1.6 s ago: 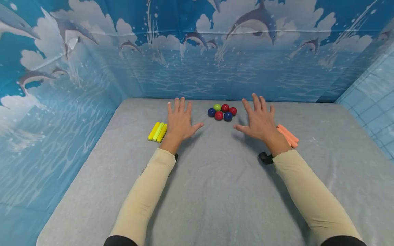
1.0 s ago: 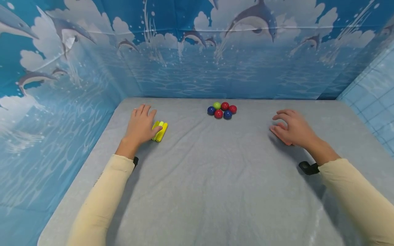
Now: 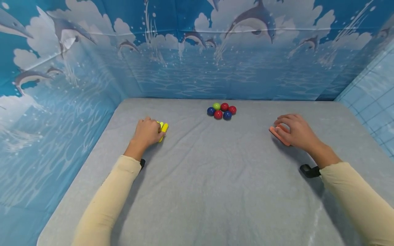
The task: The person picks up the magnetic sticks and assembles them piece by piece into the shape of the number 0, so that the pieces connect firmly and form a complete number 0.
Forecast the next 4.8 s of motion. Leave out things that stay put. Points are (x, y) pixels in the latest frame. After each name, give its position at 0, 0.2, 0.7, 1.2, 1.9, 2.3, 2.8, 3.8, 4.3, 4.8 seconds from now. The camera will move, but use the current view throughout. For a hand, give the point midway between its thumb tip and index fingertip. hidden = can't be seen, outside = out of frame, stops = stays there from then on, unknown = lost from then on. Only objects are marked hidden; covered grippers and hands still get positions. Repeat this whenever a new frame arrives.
yellow magnetic stick: (164, 132) (165, 132) (172, 128) (205, 124) (219, 126) (218, 126) (221, 126) (221, 126) (225, 121) (224, 121)
red magnetic ball: (232, 110) (232, 110) (232, 110) (232, 110) (232, 110) (232, 110) (232, 110) (237, 113) (243, 118) (241, 120)
left hand: (168, 136) (169, 136) (176, 129) (209, 124) (223, 125) (218, 127) (222, 126) (222, 126) (226, 122) (225, 121)
right hand: (282, 127) (281, 126) (280, 127) (273, 126) (266, 126) (264, 118) (252, 110) (243, 112) (247, 118) (246, 120)

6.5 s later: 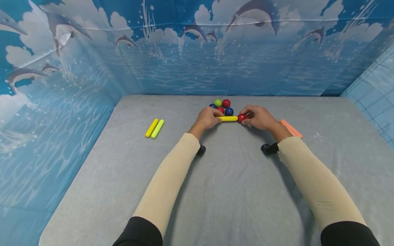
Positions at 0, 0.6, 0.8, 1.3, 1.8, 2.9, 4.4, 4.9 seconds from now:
blue magnetic ball: (212, 107) (212, 107) (212, 107) (212, 107) (207, 112) stops
left hand: (228, 118) (211, 113) (206, 111) (214, 108) (213, 111) (213, 115) stops

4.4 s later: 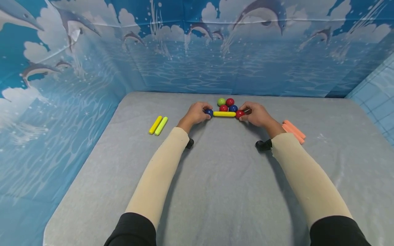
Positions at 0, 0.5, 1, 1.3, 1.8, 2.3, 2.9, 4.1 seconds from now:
lime green magnetic stick: (161, 126) (161, 126) (161, 126) (161, 126) (164, 129) (168, 130) (168, 133) (203, 126)
left hand: (217, 113) (217, 113) (203, 109) (176, 114) (173, 123) (175, 127) (178, 127) (210, 120)

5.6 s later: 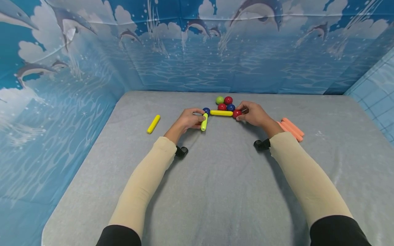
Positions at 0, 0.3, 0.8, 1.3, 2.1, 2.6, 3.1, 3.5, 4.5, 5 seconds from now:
blue magnetic ball: (231, 108) (231, 108) (231, 108) (231, 108) (231, 108) (231, 108) (240, 104) (246, 109) (215, 137) (210, 140)
right hand: (243, 116) (243, 116) (243, 115) (243, 115) (243, 113) (238, 108) (246, 103) (249, 109) (220, 137) (215, 139)

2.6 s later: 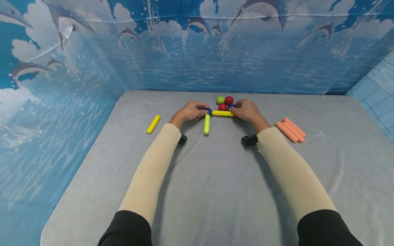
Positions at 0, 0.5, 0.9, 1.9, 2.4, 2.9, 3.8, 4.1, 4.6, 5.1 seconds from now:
blue magnetic ball: (232, 107) (241, 104) (247, 110) (215, 138) (210, 141) (209, 142) (206, 136) stops
right hand: (239, 108) (247, 103) (250, 109) (221, 138) (216, 140) (214, 143) (212, 137) (212, 136) stops

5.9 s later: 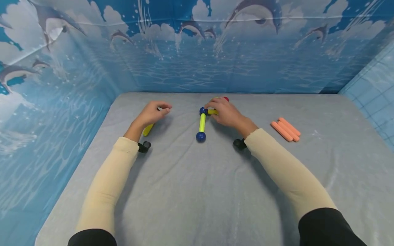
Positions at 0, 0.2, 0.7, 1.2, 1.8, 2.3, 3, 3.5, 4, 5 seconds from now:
yellow magnetic stick: (148, 129) (148, 129) (148, 129) (148, 129) (148, 128) (148, 130) (167, 134) (191, 154) (195, 155) (198, 151)
left hand: (177, 109) (173, 112) (167, 113) (160, 112) (157, 120) (157, 123) (179, 126) (201, 143) (204, 145) (205, 144)

